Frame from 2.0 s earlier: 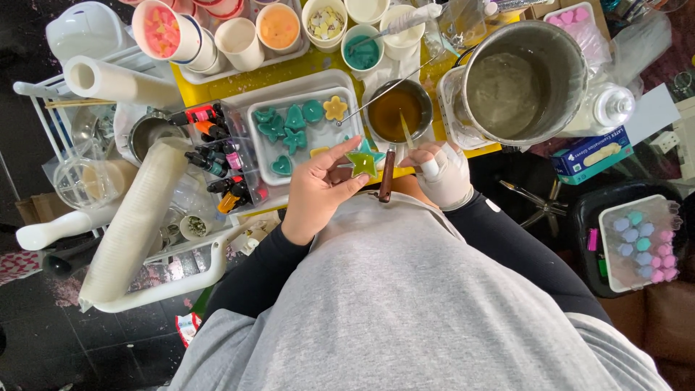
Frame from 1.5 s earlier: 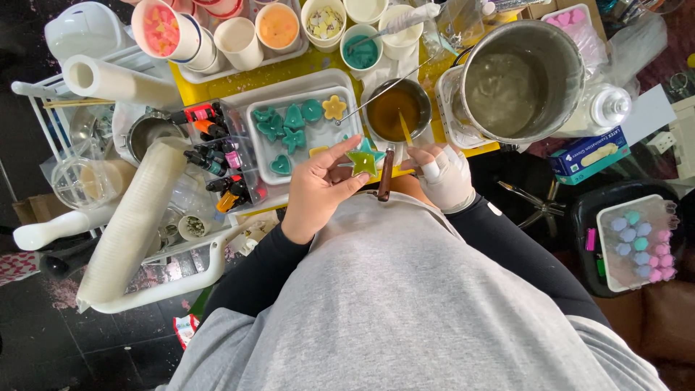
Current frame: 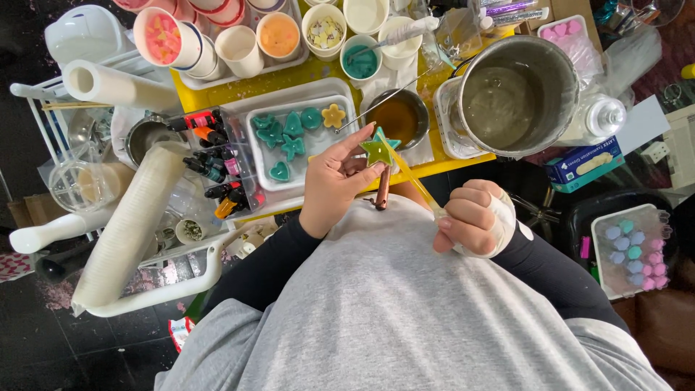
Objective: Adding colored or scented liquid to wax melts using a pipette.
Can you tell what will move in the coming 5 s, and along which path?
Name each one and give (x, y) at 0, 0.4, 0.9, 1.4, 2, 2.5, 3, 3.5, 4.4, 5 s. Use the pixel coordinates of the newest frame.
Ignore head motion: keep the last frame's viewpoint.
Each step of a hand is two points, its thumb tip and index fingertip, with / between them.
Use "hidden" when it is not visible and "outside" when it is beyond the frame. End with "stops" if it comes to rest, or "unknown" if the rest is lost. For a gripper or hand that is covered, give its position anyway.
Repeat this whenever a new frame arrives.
clear plastic pipette: (419, 187) (416, 188) (415, 186) (416, 187) (448, 166) (447, 165) (452, 163) (457, 170) (455, 186) (453, 175)
right hand: (426, 246)/(446, 223) (420, 241)/(442, 221) (417, 238)/(440, 219) (421, 242)/(444, 219) (492, 207)/(503, 179) (489, 208)/(501, 178) (494, 204)/(506, 176) (499, 214)/(514, 183) (486, 231)/(504, 196) (477, 219)/(500, 186)

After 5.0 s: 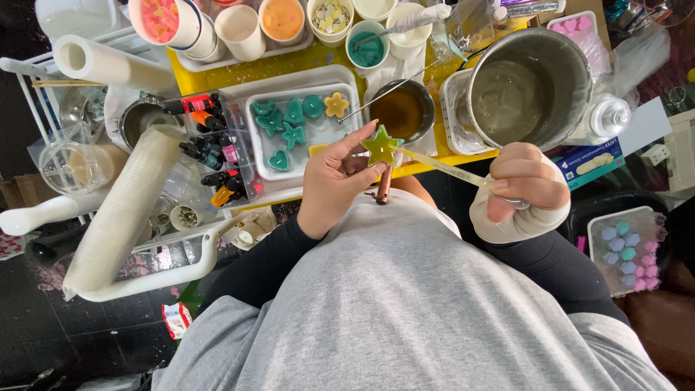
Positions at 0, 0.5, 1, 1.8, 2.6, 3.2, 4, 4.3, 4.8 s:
star-shaped wax melt: (381, 146) (382, 146) (382, 146) (374, 150) (363, 154) (365, 151) (387, 145) stops
clear plastic pipette: (458, 174) (464, 170) (469, 171) (428, 156) (408, 148) (409, 143) (515, 157) (483, 164) (470, 155)
left hand: (378, 168)/(374, 122) (379, 171)/(375, 123) (380, 170)/(378, 124) (373, 171)/(365, 127) (364, 174)/(356, 131) (366, 171)/(357, 130) (384, 168)/(379, 121) (387, 169)/(383, 121) (385, 172)/(379, 125)
right hand: (482, 219)/(506, 186) (494, 217)/(519, 184) (507, 221)/(530, 188) (411, 180)/(432, 174) (400, 168)/(408, 163) (408, 172)/(407, 158) (588, 202)/(587, 167) (551, 202)/(546, 168) (539, 179)/(529, 158)

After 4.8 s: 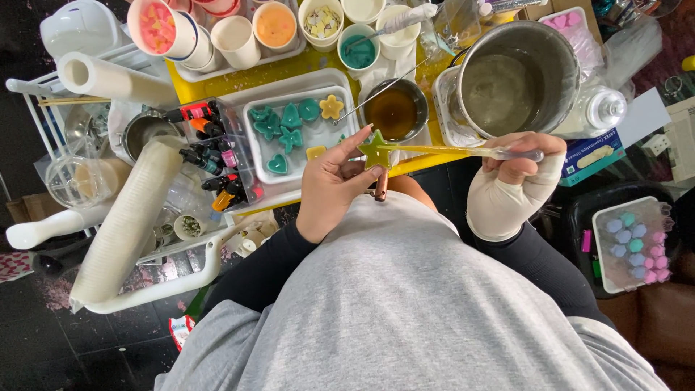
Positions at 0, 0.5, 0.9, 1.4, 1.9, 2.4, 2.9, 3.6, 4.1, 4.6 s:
clear plastic pipette: (458, 151) (453, 165) (448, 171) (446, 172) (454, 173) (457, 173) (453, 171) (449, 182) (448, 189) (447, 181)
right hand: (525, 171)/(516, 151) (504, 207)/(508, 175) (482, 222)/(499, 189) (470, 216)/(490, 188) (492, 221)/(504, 189) (483, 202)/(504, 183) (470, 213)/(496, 183) (461, 219)/(488, 190) stops

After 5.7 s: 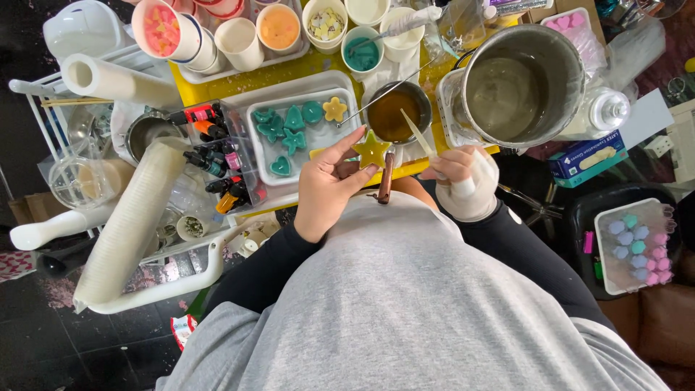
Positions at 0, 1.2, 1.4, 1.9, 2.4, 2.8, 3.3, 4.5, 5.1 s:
clear plastic pipette: (425, 144) (409, 140) (408, 139) (452, 140) (462, 154) (444, 156) (440, 155) (444, 155) (446, 158)
right hand: (417, 168)/(438, 164) (414, 162)/(412, 151) (411, 162)/(411, 147) (458, 166)/(476, 161) (530, 186)/(527, 155) (502, 182)/(500, 154) (493, 181)/(493, 156) (496, 181)/(498, 157) (496, 191)/(501, 164)

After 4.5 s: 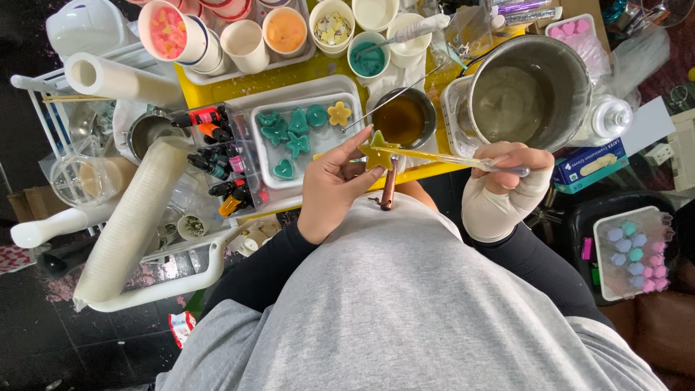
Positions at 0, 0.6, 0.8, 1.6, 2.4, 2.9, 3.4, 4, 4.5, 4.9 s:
clear plastic pipette: (450, 160) (452, 162) (450, 165) (429, 188) (443, 187) (454, 165) (450, 150) (436, 153) (412, 153) (409, 150)
right hand: (502, 186)/(504, 162) (503, 197)/(507, 169) (495, 202)/(502, 174) (435, 231)/(460, 213) (462, 230)/(482, 208) (505, 189)/(511, 166) (515, 146)/(503, 140) (433, 179)/(454, 175) (407, 172)/(415, 169) (413, 174)/(411, 171)

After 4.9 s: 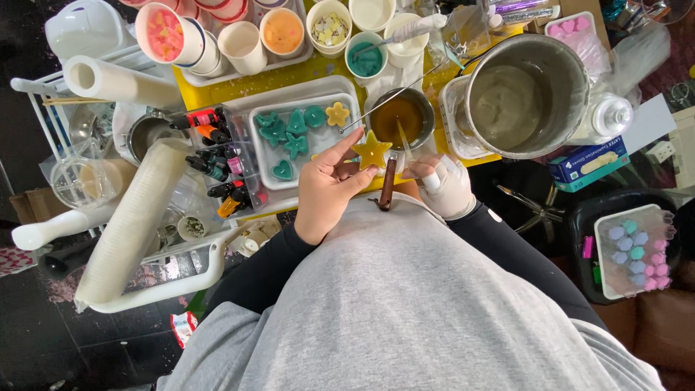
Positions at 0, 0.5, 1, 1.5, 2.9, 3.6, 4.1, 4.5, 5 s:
clear plastic pipette: (408, 150) (425, 148) (515, 118) (454, 137) (446, 134) (446, 132) (455, 129) (472, 130) (476, 138)
right hand: (412, 174)/(411, 171) (428, 171)/(432, 162) (604, 126)/(573, 120) (533, 114)/(504, 115) (514, 112)/(492, 115) (514, 107)/(492, 114) (529, 104)/(508, 110) (545, 116)/(523, 115) (548, 130)/(526, 125)

